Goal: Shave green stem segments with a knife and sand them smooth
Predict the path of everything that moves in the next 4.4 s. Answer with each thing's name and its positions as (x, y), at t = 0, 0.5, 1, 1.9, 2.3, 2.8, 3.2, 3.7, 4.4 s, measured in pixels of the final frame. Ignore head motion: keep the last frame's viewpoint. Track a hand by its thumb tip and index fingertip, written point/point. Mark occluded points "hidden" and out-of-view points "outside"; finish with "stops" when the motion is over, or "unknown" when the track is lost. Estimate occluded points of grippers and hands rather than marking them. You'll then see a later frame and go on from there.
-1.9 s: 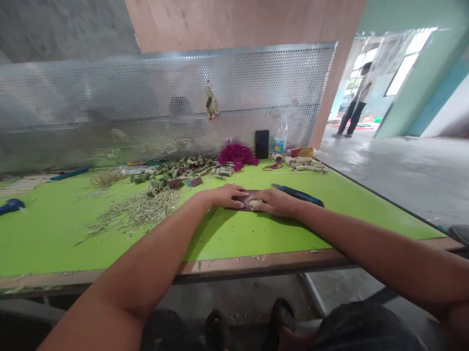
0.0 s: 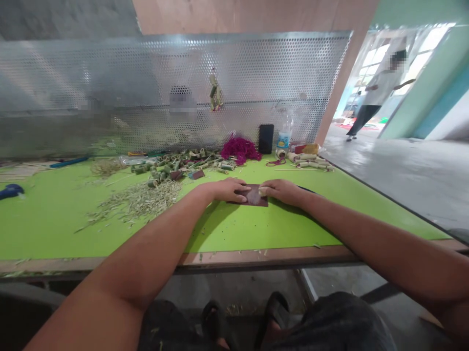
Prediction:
brown sandpaper sheet: (249, 195) (249, 196) (249, 196) (248, 196) (248, 196) (242, 198) (242, 201) stops
pale shaved stem segment: (264, 191) (263, 194) (262, 199) (265, 192) (262, 200) (272, 180) (274, 180) (264, 186) (254, 203)
right hand: (260, 194)/(258, 196) (260, 195)/(257, 196) (260, 198)/(256, 196) (262, 197)/(255, 194) (262, 199)/(254, 195) (270, 175)/(263, 176) (273, 170)/(261, 181) (263, 183)/(256, 188) (255, 203)/(246, 199)

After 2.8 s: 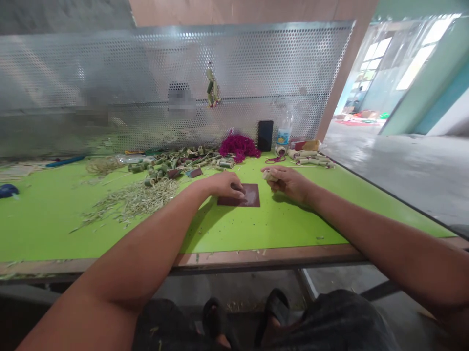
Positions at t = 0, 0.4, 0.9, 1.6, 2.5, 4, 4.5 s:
pale shaved stem segment: (272, 176) (274, 176) (263, 183) (253, 201) (258, 194) (263, 197) (265, 183)
left hand: (243, 198)/(242, 191) (246, 201)/(253, 193) (250, 203)/(246, 192) (247, 207)/(251, 193) (248, 207)/(252, 191) (247, 207)/(252, 190) (241, 205)/(255, 192)
right hand: (269, 171)/(262, 172) (272, 166)/(260, 177) (262, 180)/(255, 185) (254, 200)/(245, 196) (257, 199)/(248, 195) (262, 198)/(254, 195) (263, 185)/(256, 180)

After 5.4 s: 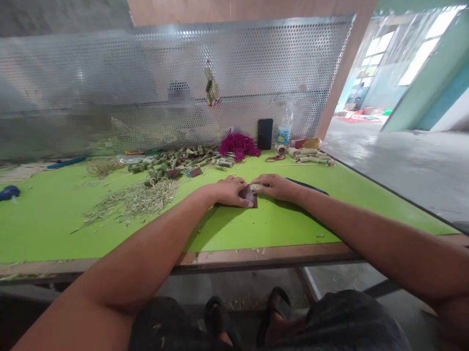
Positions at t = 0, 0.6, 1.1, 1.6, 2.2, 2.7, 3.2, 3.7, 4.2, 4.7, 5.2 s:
pale shaved stem segment: (256, 187) (258, 189) (258, 194) (261, 183) (260, 184) (259, 201) (259, 190) (259, 185) (256, 191) (258, 179) (264, 180)
left hand: (253, 208)/(248, 190) (252, 207)/(248, 188) (252, 207)/(248, 190) (253, 207)/(249, 189) (253, 207)/(250, 190) (253, 208)/(250, 189) (252, 207)/(250, 189) (251, 209)/(251, 189) (251, 210)/(251, 190) (245, 212)/(250, 189) (242, 214)/(251, 191)
right hand: (255, 191)/(249, 188) (255, 191)/(250, 188) (256, 194)/(250, 191) (257, 191)/(254, 188) (257, 193)/(252, 190) (257, 200)/(251, 197) (257, 196)/(252, 192) (256, 193)/(251, 191) (254, 194)/(250, 191) (255, 180)/(255, 187) (264, 169)/(259, 181)

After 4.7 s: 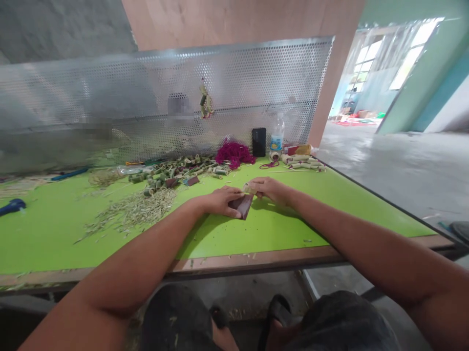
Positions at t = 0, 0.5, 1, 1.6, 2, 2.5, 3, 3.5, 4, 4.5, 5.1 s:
brown sandpaper sheet: (237, 205) (236, 208) (237, 207) (233, 210) (236, 210) (235, 209) (243, 217) (242, 208) (238, 206) stops
pale shaved stem segment: (251, 187) (256, 188) (250, 193) (251, 197) (254, 203) (248, 201) (256, 196) (256, 195) (252, 201) (248, 205) (245, 204)
left hand: (240, 219)/(245, 197) (237, 221)/(246, 198) (238, 221)/(246, 196) (235, 215)/(243, 202) (238, 225)/(243, 199) (237, 222)/(245, 200) (239, 232)/(254, 205) (243, 221)/(251, 197) (238, 219)/(249, 195) stops
right hand: (248, 189)/(249, 195) (256, 179)/(252, 190) (250, 193)/(249, 193) (250, 198)/(248, 195) (254, 206)/(250, 202) (248, 204)/(242, 201) (255, 198)/(252, 193) (254, 198)/(251, 194) (249, 203)/(244, 199) (246, 205)/(242, 202) (243, 203)/(239, 203)

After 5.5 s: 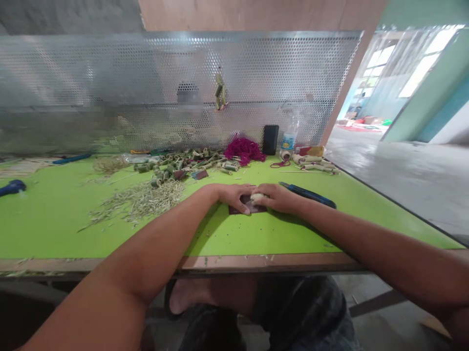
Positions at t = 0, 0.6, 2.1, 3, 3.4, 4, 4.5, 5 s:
pale shaved stem segment: (258, 198) (262, 202) (263, 205) (262, 192) (262, 196) (265, 188) (259, 201) (261, 191)
right hand: (255, 201)/(250, 199) (260, 200)/(255, 199) (261, 203)/(255, 201) (260, 194)/(257, 194) (261, 203)/(256, 200) (262, 189)/(260, 189) (258, 199)/(253, 197) (258, 198)/(254, 195)

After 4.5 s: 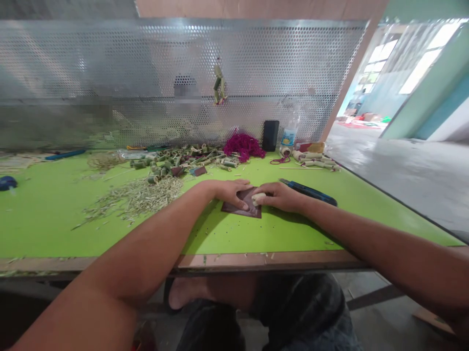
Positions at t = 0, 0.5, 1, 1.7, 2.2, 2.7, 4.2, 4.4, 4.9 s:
pale shaved stem segment: (259, 198) (260, 188) (263, 192) (266, 185) (257, 194) (256, 196) (254, 207) (254, 206) (258, 194)
left hand: (247, 211)/(252, 185) (247, 211)/(252, 186) (246, 211)/(253, 186) (245, 211)/(253, 186) (242, 211)/(255, 196) (242, 214)/(256, 199) (243, 215)/(258, 197) (243, 215)/(259, 197) (243, 215)/(260, 193)
right hand: (257, 196)/(253, 194) (257, 195)/(254, 192) (259, 196)/(256, 193) (263, 189)/(261, 187) (255, 196)/(254, 194) (253, 203)/(248, 201) (255, 205)/(250, 205) (254, 207)/(249, 206) (255, 201)/(252, 200)

